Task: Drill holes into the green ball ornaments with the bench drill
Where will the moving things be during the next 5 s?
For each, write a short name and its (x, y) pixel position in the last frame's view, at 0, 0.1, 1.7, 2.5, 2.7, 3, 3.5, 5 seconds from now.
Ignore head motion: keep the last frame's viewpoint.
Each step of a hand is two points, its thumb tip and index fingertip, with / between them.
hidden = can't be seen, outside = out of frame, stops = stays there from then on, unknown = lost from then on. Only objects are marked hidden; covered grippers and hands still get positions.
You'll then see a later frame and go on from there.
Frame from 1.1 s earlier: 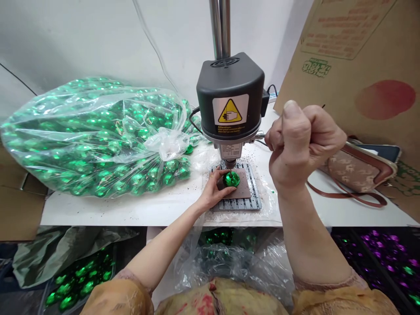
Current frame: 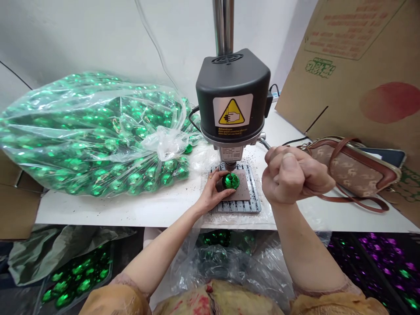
green ball ornament: (188, 149) (188, 149) (192, 145) (224, 177) (227, 179) (231, 181) (232, 180) (227, 207)
metal drill feed lever: (266, 144) (267, 145) (264, 135) stops
left hand: (235, 190)/(228, 174) (235, 190)/(228, 174) (201, 151)/(201, 144) (225, 179)/(220, 168) (229, 183)/(223, 169) (236, 188)/(229, 173) (235, 190)/(229, 174) (235, 214)/(228, 196)
right hand: (280, 158)/(290, 181) (279, 161)/(288, 182) (290, 96)/(292, 142) (297, 97)/(299, 140) (296, 99)/(299, 141) (296, 100)/(300, 144) (291, 137)/(297, 170) (292, 94)/(299, 138)

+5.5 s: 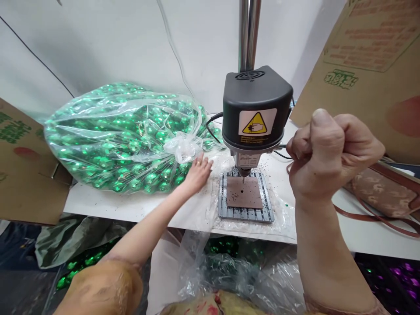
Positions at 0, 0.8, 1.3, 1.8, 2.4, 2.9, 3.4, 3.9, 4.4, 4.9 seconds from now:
green ball ornament: hidden (214, 166) (228, 181) (239, 181) (243, 187) (244, 188) (244, 188) (244, 187) (239, 250) hidden
left hand: (211, 172)/(215, 167) (214, 162)/(214, 157) (227, 177)/(223, 171) (241, 183)/(235, 174) (246, 195)/(241, 179) (248, 196)/(240, 181) (247, 196)/(240, 181) (247, 195)/(241, 181) (243, 271)/(249, 254) (191, 179)/(199, 168)
right hand: (318, 115)/(317, 156) (318, 121)/(320, 162) (317, 122)/(320, 161) (319, 123)/(323, 162) (317, 126)/(325, 165) (312, 144)/(319, 178) (302, 166)/(310, 189) (296, 168)/(309, 192) (315, 109)/(317, 147) (320, 114)/(318, 155)

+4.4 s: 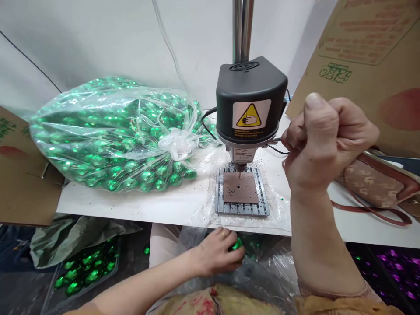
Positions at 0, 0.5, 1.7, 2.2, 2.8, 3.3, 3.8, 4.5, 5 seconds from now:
green ball ornament: (190, 175) (190, 175) (227, 171) (239, 180) (241, 183) (241, 182) (241, 182) (231, 253) hidden
left hand: (239, 264)/(245, 247) (187, 176)/(196, 165) (223, 167)/(222, 162) (239, 182)/(235, 170) (242, 190)/(237, 175) (242, 190)/(236, 175) (242, 190)/(236, 175) (232, 273)/(243, 262) unknown
right hand: (309, 100)/(311, 140) (314, 105)/(311, 148) (311, 113)/(315, 154) (314, 112)/(318, 153) (309, 136)/(313, 169) (295, 156)/(306, 183) unknown

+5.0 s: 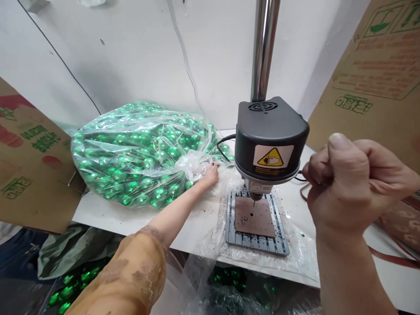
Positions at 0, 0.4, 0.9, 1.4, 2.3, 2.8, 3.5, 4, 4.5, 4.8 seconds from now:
green ball ornament: hidden hidden (231, 199) (247, 204) (255, 210) (255, 210) (250, 213) hidden hidden hidden
green ball ornament: hidden hidden hidden (233, 175) (233, 175) (233, 175) (233, 175) (233, 175) (238, 193) (242, 208)
metal drill feed lever: (301, 172) (299, 172) (300, 176) (304, 178) (302, 181) (300, 181) (303, 177) stops
right hand: (330, 139)/(332, 178) (331, 144)/(338, 184) (342, 142)/(342, 183) (342, 140)/(343, 180) (344, 171)/(351, 210) (330, 193)/(341, 224) (337, 143)/(342, 184) (343, 145)/(341, 185) (340, 147)/(346, 189) (345, 149)/(341, 189)

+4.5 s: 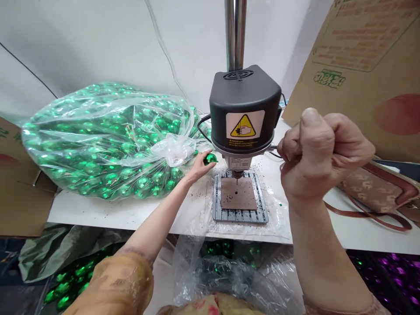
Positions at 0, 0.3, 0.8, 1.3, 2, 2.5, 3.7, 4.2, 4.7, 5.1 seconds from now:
green ball ornament: (214, 172) (217, 185) (236, 190) (241, 192) (241, 190) (238, 191) (227, 259) hidden hidden hidden
green ball ornament: hidden hidden hidden hidden hidden hidden hidden hidden (206, 156) (216, 175)
right hand: (307, 113)/(311, 156) (312, 114)/(307, 156) (310, 116)/(313, 159) (308, 118)/(314, 160) (302, 158)/(308, 186) (293, 170)/(303, 191) (310, 99)/(309, 141) (307, 100)/(305, 143) (307, 107)/(308, 148) (311, 106)/(308, 149)

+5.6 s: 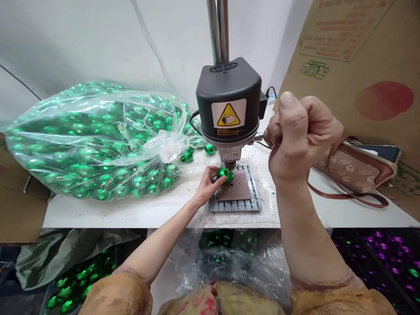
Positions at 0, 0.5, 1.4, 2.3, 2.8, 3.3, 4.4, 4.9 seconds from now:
green ball ornament: (226, 176) (232, 181) (232, 182) (227, 206) hidden hidden hidden hidden
green ball ornament: (210, 148) (210, 148) (210, 148) (210, 148) (210, 148) hidden (230, 180) (233, 181)
left hand: (227, 176)/(220, 170) (236, 189)/(230, 173) (237, 190)/(230, 174) (234, 215)/(228, 199) (214, 163)/(215, 162) unknown
right hand: (287, 95)/(290, 137) (287, 97)/(292, 139) (277, 150)/(287, 175) (285, 99)/(293, 138) (287, 105)/(291, 146) (284, 110)/(294, 149) (285, 110)/(292, 147) (285, 128)/(294, 161)

